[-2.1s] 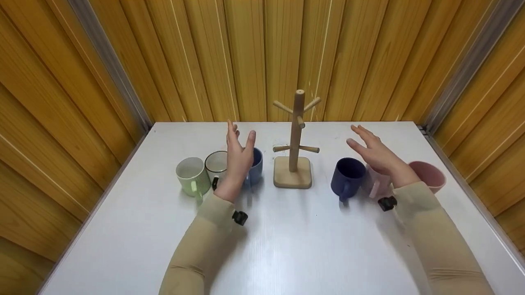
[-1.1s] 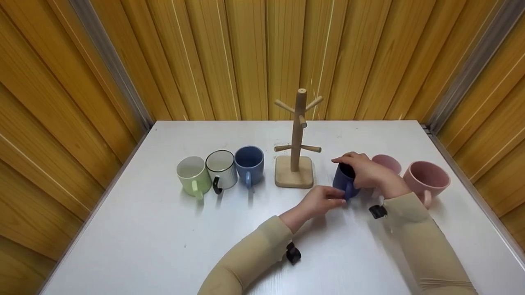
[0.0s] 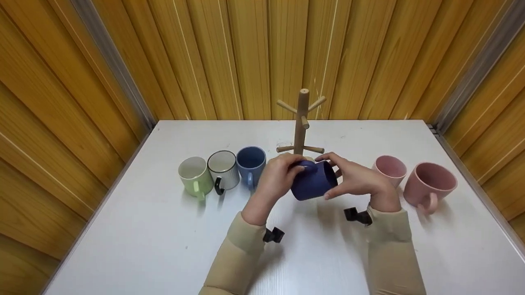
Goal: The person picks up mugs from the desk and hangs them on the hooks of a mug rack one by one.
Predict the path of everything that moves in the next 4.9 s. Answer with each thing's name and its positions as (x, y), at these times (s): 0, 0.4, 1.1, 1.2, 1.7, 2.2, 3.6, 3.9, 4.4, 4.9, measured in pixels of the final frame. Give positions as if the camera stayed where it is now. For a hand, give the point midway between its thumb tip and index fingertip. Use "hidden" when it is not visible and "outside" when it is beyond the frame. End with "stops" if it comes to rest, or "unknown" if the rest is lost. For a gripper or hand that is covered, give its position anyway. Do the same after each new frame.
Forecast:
navy blue mug: (313, 180) (294, 174) (290, 168) (290, 168) (295, 166) (295, 168) (290, 160) (291, 159) (296, 154) (284, 155)
left hand: (310, 166) (284, 155) (283, 165) (284, 166) (287, 165) (285, 155) (288, 146) (288, 145) (299, 151) (313, 163)
right hand: (323, 181) (304, 172) (298, 166) (298, 167) (301, 168) (303, 169) (315, 167) (311, 168) (312, 169) (321, 169)

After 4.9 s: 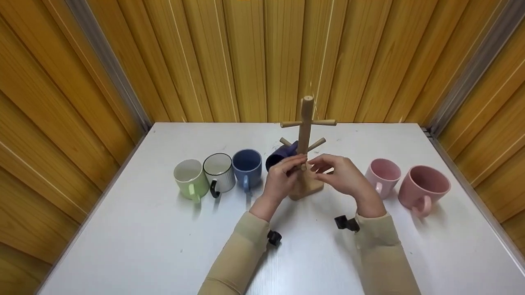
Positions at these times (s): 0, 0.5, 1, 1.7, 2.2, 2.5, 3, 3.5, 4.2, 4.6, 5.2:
light pink mug: (381, 177) (381, 177) (374, 179) (362, 182) (344, 185) (333, 186) (318, 186) (313, 181) stops
left hand: (309, 166) (309, 166) (309, 166) (309, 166) (302, 176) (318, 193) (311, 192) (307, 193) (297, 191) (302, 171) (310, 167)
right hand: (317, 172) (376, 169) (378, 176) (370, 178) (357, 176) (346, 176) (328, 175) (324, 172) (320, 174) (318, 174) (322, 161)

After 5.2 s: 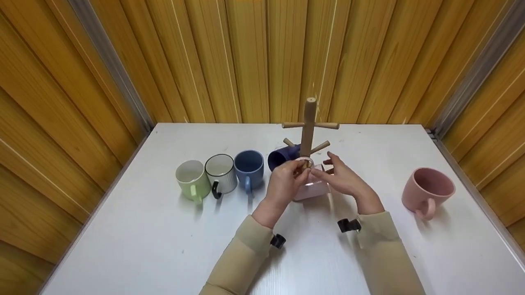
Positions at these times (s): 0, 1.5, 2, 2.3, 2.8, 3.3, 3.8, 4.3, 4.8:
light pink mug: (312, 184) (286, 166) stops
large dusty pink mug: (427, 191) (427, 191) (427, 191) (427, 191) (427, 191) (427, 191) (427, 191) (421, 193) (405, 192)
left hand: (312, 169) (291, 156) (291, 147) (291, 144) (314, 165) (316, 169) stops
right hand: (325, 162) (332, 170) (318, 175) (314, 174) (316, 174) (337, 166) (409, 174) (425, 189) (408, 191)

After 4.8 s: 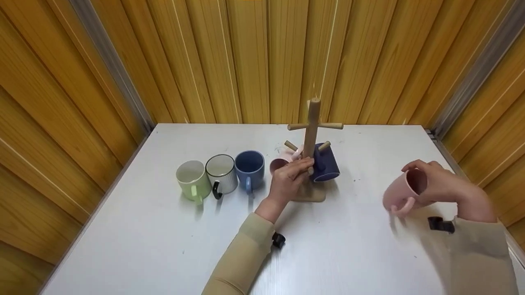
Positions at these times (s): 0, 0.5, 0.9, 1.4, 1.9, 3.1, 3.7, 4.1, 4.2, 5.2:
large dusty pink mug: (405, 192) (356, 196) (336, 193) (325, 190) (319, 186) (311, 186) (311, 186) (311, 186) (311, 186) (322, 189)
medium blue mug: (249, 169) (249, 169) (249, 169) (249, 169) (249, 169) (249, 169) (251, 167) (253, 172) (252, 174) (284, 191)
left hand: (317, 169) (316, 168) (313, 187) (312, 200) (307, 199) (263, 186) (252, 192) (246, 173) (246, 171) (277, 181)
right hand: (408, 191) (368, 187) (348, 181) (337, 178) (333, 178) (328, 193) (326, 193) (326, 194) (326, 194) (307, 185)

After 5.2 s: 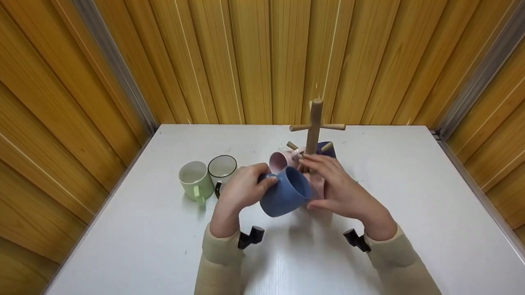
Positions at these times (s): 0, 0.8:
medium blue mug: (285, 192) (298, 186)
left hand: (278, 182) (289, 186)

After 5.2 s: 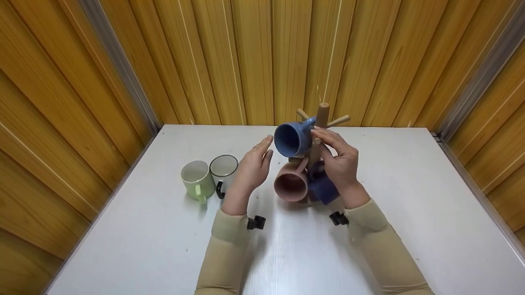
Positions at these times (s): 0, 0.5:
left hand: (276, 145) (230, 178)

